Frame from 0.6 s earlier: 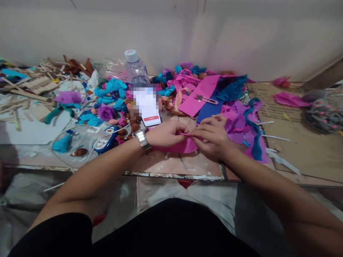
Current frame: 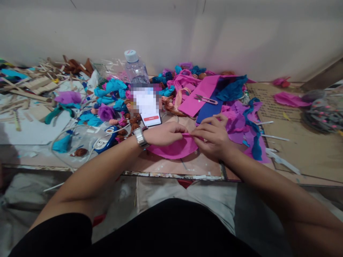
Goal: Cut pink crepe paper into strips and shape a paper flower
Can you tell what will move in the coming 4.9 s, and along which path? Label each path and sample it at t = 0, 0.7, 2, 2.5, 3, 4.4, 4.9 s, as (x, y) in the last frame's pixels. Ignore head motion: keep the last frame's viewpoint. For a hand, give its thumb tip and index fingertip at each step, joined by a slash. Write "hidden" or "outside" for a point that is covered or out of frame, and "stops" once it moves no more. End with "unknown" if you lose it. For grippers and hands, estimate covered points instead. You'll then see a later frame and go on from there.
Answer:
pink crepe paper piece: (175, 148) (173, 149) (183, 146) (184, 145) (184, 145) (184, 143) (180, 145)
left hand: (184, 136)/(187, 141) (193, 133)/(184, 138) (191, 133)/(188, 134) (191, 133)/(189, 133) (191, 132)/(188, 131) (191, 131)/(192, 130) (192, 135)/(188, 137)
right hand: (193, 135)/(190, 135) (192, 135)/(190, 134) (194, 133)/(194, 134) (195, 133)/(195, 134) (195, 132)/(195, 133) (195, 130)/(196, 132) (193, 132)/(194, 133)

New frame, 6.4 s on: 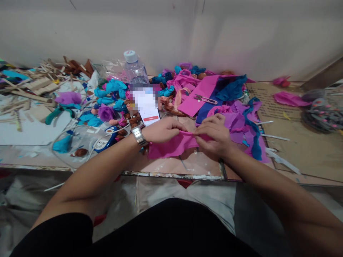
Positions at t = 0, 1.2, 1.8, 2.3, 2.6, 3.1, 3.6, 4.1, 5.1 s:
pink crepe paper piece: (173, 146) (172, 151) (174, 150) (176, 147) (179, 138) (180, 148) (170, 152) stops
left hand: (178, 132)/(188, 137) (191, 137)/(187, 139) (187, 134)/(185, 135) (189, 130)/(185, 132) (184, 120)/(181, 125) (189, 139)/(188, 141) (185, 137)/(187, 142) (188, 136)/(186, 142) (191, 132)/(185, 138)
right hand: (195, 135)/(193, 136) (193, 134)/(192, 134) (192, 133)/(194, 135) (194, 132)/(197, 135) (197, 131)/(200, 134) (192, 136)/(193, 137) (191, 136)/(190, 137) (192, 136)/(190, 138) (192, 133)/(191, 133)

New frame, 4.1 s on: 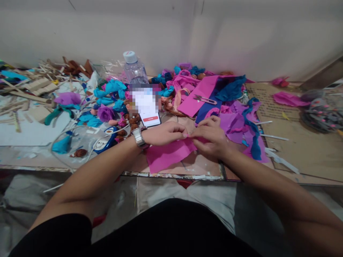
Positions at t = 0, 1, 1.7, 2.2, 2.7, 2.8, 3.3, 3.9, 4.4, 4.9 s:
pink crepe paper piece: (170, 153) (169, 153) (174, 149) (178, 148) (180, 147) (180, 147) (183, 146) stops
left hand: (188, 136)/(185, 142) (190, 133)/(184, 139) (189, 132)/(185, 133) (189, 134)/(189, 133) (190, 135)/(188, 134) (190, 134)/(187, 133) (190, 134)/(187, 133) (190, 135)/(189, 133) (189, 135)/(188, 133) (186, 129)/(184, 130)
right hand: (192, 136)/(189, 138) (191, 133)/(191, 134) (191, 132)/(192, 132) (194, 133)/(193, 133) stops

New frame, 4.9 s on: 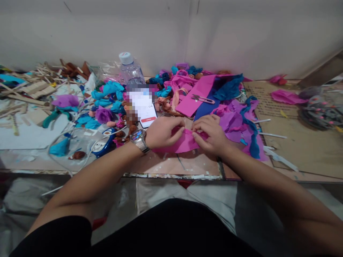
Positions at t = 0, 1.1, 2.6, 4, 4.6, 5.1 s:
pink crepe paper piece: (181, 143) (173, 150) (169, 152) (170, 150) (181, 145) (184, 145)
left hand: (184, 129)/(182, 130) (182, 137)/(185, 141) (188, 134)/(181, 142) (188, 134)/(182, 138) (187, 135)/(184, 137) (189, 135)/(187, 134)
right hand: (192, 133)/(193, 133) (189, 136)/(187, 136) (190, 137)/(187, 137) (189, 134)/(189, 135) stops

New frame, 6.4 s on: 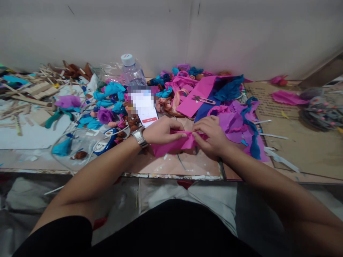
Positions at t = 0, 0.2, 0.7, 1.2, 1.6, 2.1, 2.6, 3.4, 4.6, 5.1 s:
pink crepe paper piece: (174, 146) (173, 148) (172, 152) (172, 148) (171, 148) (182, 149) (178, 146) (176, 145) (172, 152) (171, 150)
left hand: (188, 136)/(184, 137) (189, 140)/(184, 140) (185, 143)/(178, 143) (188, 137)/(184, 140) (187, 135)/(184, 140) (190, 139)/(186, 140) (188, 135)/(187, 137) (185, 131)/(181, 131) (183, 141)/(183, 144) (180, 138)/(183, 144)
right hand: (193, 133)/(193, 134) (191, 135)/(191, 136) (188, 137)/(189, 137) (189, 136)/(190, 136) (189, 136)/(190, 136) (192, 136)/(191, 138) (192, 135)/(193, 136) (191, 137)/(194, 139) (189, 138)/(187, 139) (190, 139)/(186, 140)

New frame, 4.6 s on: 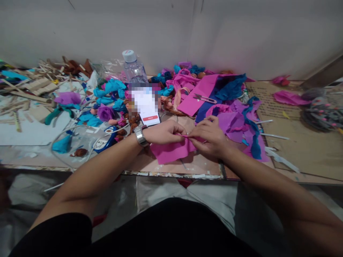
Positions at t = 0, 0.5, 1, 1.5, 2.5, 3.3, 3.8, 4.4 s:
pink crepe paper piece: (173, 151) (172, 148) (170, 151) (172, 151) (183, 144) (185, 143) (185, 141) (181, 143)
left hand: (184, 140)/(184, 143) (181, 137)/(184, 143) (184, 142)/(182, 143) (190, 137)/(182, 142) (189, 134)/(187, 136) (189, 133)/(187, 135) (189, 133)/(186, 136) (187, 136)/(182, 141)
right hand: (189, 137)/(188, 138) (191, 137)/(187, 139) (192, 137)/(188, 138) (190, 137)/(188, 137) (192, 132)/(191, 133) (193, 133)/(194, 134) (194, 132)/(193, 133) (190, 135)/(189, 135)

